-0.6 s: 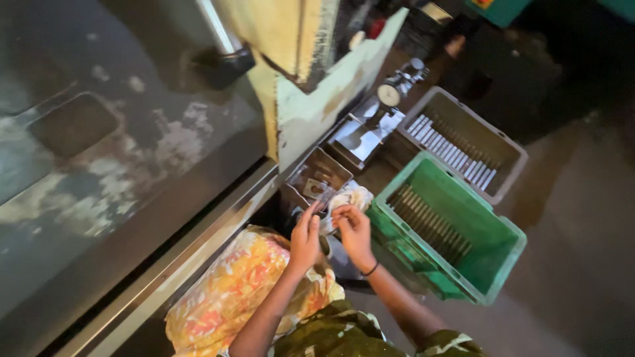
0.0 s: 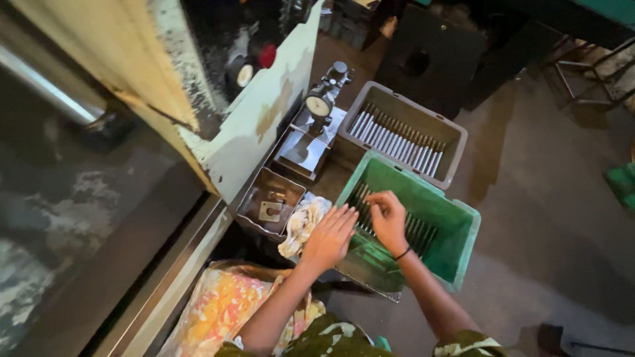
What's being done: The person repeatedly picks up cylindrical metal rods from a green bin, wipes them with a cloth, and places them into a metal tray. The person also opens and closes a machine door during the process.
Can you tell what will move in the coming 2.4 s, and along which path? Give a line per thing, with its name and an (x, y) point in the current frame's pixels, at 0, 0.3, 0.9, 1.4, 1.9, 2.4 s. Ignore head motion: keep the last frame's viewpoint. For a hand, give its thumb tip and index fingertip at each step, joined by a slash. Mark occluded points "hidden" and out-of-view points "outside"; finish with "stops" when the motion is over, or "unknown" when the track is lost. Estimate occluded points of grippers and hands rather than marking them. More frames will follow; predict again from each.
shiny cylindrical metal rod: hidden hidden (425, 159) (414, 155) (419, 152) (244, 184)
left hand: (354, 231)/(356, 211) (353, 224)/(355, 207) (366, 217)/(365, 206) (351, 221)/(349, 212) (333, 208)/(332, 201) (206, 232)/(200, 215)
right hand: (374, 202)/(369, 197) (366, 206)/(361, 199) (426, 150)/(429, 144) (414, 141)/(421, 139) (415, 141)/(425, 131) (258, 192)/(249, 175)

